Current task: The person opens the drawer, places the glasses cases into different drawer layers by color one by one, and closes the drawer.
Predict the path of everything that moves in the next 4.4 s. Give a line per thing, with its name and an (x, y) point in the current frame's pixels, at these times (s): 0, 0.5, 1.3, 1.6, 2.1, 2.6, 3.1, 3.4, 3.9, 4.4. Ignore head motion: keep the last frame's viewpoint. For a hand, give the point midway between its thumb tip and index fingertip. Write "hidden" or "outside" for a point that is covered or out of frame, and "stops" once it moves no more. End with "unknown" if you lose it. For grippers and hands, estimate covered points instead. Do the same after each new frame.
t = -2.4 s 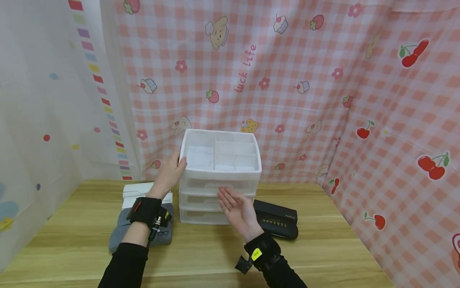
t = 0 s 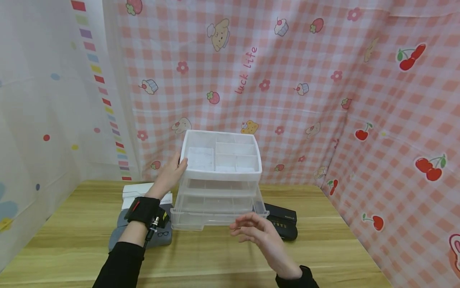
black oval glasses case with gold lettering: (279, 228) (279, 228) (273, 226) (272, 226) (276, 219) (288, 197) (266, 178) (243, 178) (224, 195) (220, 200)
right hand: (236, 220) (269, 198) (268, 224) (269, 224) (274, 216) (290, 198) (269, 179) (247, 179) (229, 195) (224, 200)

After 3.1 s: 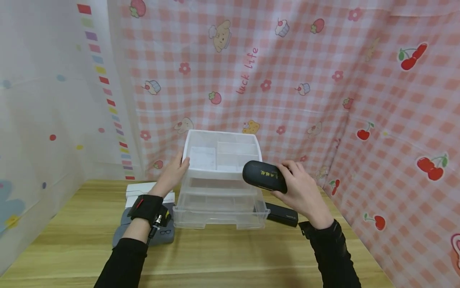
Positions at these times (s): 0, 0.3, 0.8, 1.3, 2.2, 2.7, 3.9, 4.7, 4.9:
black oval glasses case with gold lettering: (267, 177) (244, 177) (225, 194) (220, 199) (216, 189) (212, 186) (216, 186) stops
right hand: (270, 178) (248, 178) (230, 193) (226, 199) (222, 187) (221, 184) (267, 184) (268, 208) (269, 209)

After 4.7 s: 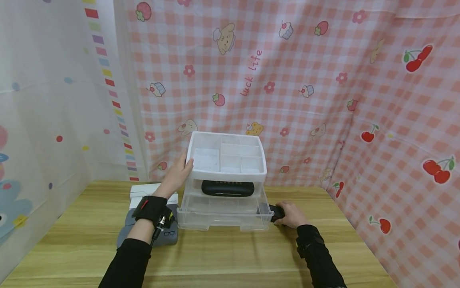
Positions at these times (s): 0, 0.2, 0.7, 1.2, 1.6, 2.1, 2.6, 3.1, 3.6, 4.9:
black rectangular glasses case: (277, 213) (276, 213) (279, 208) (289, 194) (295, 180) (273, 175) (244, 186) (231, 196) (226, 202) (222, 183)
right hand: (272, 210) (272, 211) (275, 207) (286, 194) (293, 180) (270, 174) (243, 186) (231, 195) (226, 200) (220, 216)

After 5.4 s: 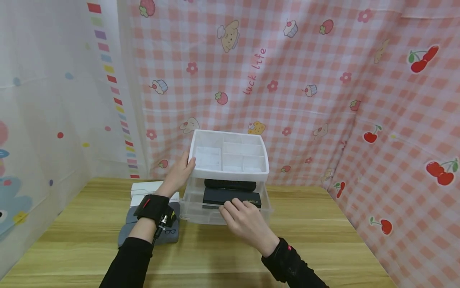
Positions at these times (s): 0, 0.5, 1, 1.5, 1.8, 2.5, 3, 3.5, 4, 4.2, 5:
clear plastic drawer: (226, 208) (226, 197) (225, 188) stops
left hand: (195, 152) (195, 155) (194, 159) (195, 158) (195, 158) (195, 158) (191, 175) (204, 199) (216, 201) (216, 199) (219, 203)
right hand: (222, 205) (222, 191) (221, 183) (225, 181) (249, 159) (259, 159) stops

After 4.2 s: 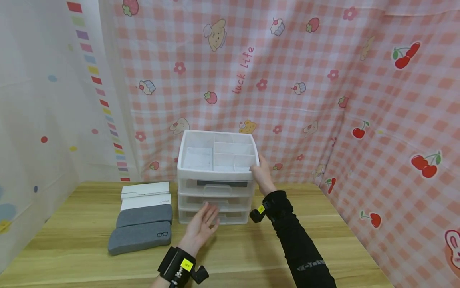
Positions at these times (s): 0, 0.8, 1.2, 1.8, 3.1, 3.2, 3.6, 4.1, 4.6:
clear plastic drawer: (216, 203) (215, 206) (216, 213) (216, 220) (218, 226) stops
left hand: (208, 199) (211, 203) (212, 212) (216, 226) (181, 256) (176, 249) (162, 232) (156, 233) (158, 233)

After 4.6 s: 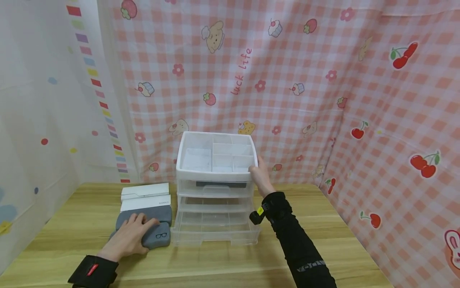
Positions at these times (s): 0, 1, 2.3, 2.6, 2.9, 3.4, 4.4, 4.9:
gray glasses case with glasses logo: (141, 238) (141, 222) (195, 206) (205, 210) (207, 213) (206, 218) (209, 206) (209, 205)
left hand: (157, 234) (155, 217) (207, 205) (216, 210) (219, 213) (219, 217) (208, 207) (209, 206)

